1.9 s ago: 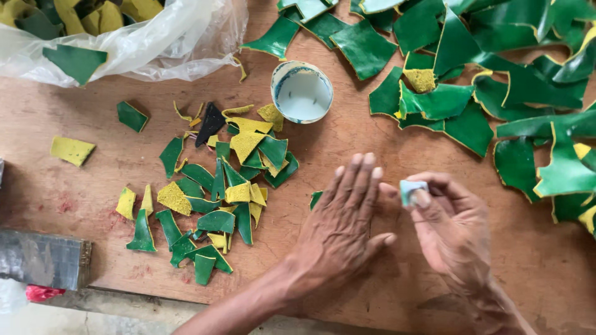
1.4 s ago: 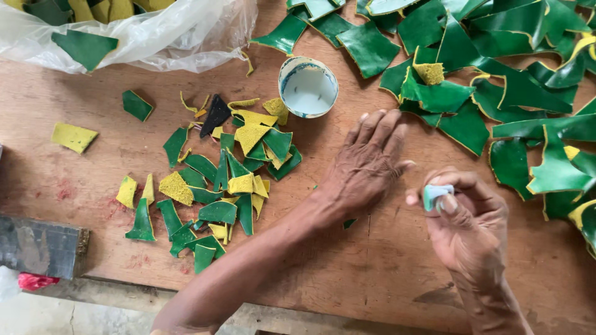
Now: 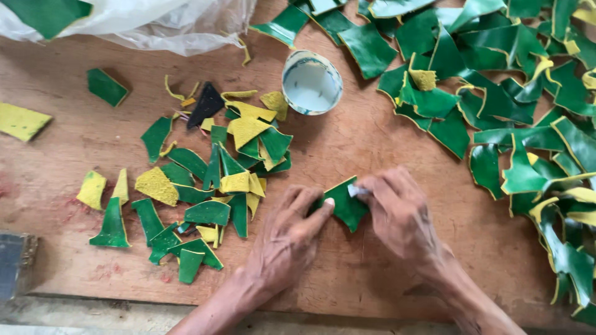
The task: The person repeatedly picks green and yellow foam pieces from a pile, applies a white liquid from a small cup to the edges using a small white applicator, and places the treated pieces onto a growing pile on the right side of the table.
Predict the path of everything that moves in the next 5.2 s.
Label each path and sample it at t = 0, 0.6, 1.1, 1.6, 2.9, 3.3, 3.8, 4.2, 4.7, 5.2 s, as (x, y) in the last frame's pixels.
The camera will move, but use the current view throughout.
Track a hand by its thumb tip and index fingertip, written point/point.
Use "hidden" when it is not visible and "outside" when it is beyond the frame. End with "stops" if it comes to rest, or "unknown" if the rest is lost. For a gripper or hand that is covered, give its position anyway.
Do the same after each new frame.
small white applicator: (358, 190) (356, 212) (358, 180) (335, 203) (337, 172) (335, 183) (333, 197) (350, 216) (402, 222) (427, 219)
green pentagonal foam piece: (346, 203) (344, 197) (342, 200) (341, 196) (340, 191) (337, 186) (338, 189) (340, 187) (358, 182) (381, 169)
left hand: (318, 226)/(331, 201) (319, 226)/(332, 200) (324, 223)/(323, 207) (301, 209)/(305, 193) (324, 213)/(325, 183) (319, 215)/(324, 180) (320, 214)/(323, 184) (321, 212)/(326, 180) (352, 201)/(357, 171) (385, 184)/(391, 157)
right hand: (365, 200)/(362, 193) (371, 222)/(362, 213) (353, 190)/(357, 182) (349, 209)/(336, 200) (347, 178)/(340, 170) (358, 199)/(338, 190) (351, 198)/(339, 188) (364, 218)/(354, 206) (400, 226)/(408, 214) (421, 224)/(436, 209)

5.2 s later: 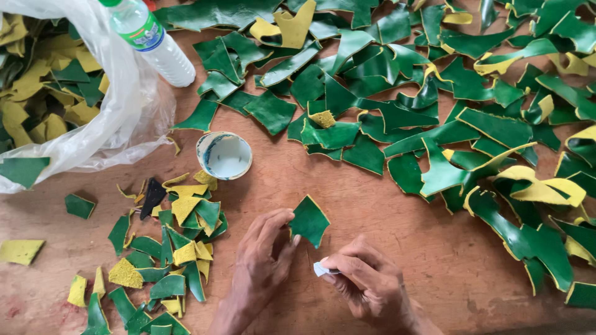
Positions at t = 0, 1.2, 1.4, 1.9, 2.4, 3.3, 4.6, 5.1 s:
small white applicator: (324, 269) (341, 264) (337, 266) (326, 264) (306, 266) (268, 283) (278, 279) (286, 273)
green pentagonal foam piece: (309, 221) (361, 168) stops
yellow triangular foam piece: (184, 207) (184, 207) (184, 207) (184, 207) (184, 207) hidden (238, 230) (236, 230)
left hand: (297, 240)/(289, 215) (345, 181)/(350, 152) (335, 200)/(337, 170) (314, 235)/(314, 213) (247, 271)/(244, 253) (134, 235)/(126, 222) (275, 302)/(239, 247) (291, 257)/(266, 203)
right hand: (325, 274)/(325, 259) (337, 268)/(343, 254) (334, 268)/(340, 256) (326, 265)/(330, 256) (306, 267)/(307, 258) (269, 284)/(268, 274) (279, 281)/(281, 270) (287, 274)/(289, 263)

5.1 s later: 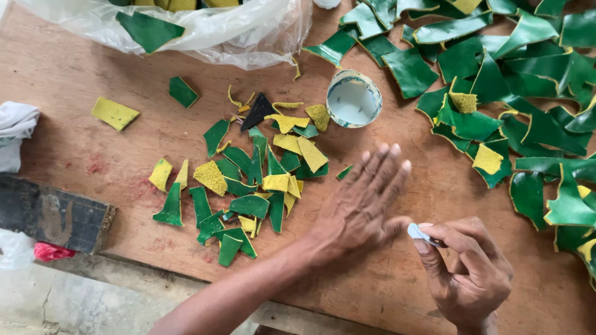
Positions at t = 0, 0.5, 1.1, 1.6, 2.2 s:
small white applicator: (420, 233) (374, 198) (385, 192) (416, 219) (423, 220)
yellow triangular foam piece: (345, 173) (342, 192) (364, 203) (346, 194) (371, 192)
small green foam piece with yellow back: hidden (343, 217) (349, 221) (357, 225) (366, 226)
left hand: (411, 219)/(404, 158) (404, 280)/(405, 227) (365, 282)/(379, 263) (353, 243)/(347, 228) (359, 248)/(364, 206)
right hand: (417, 234)/(430, 225) (380, 206)/(373, 190) (392, 198)/(387, 185) (422, 225)/(413, 211) (431, 228)/(425, 211)

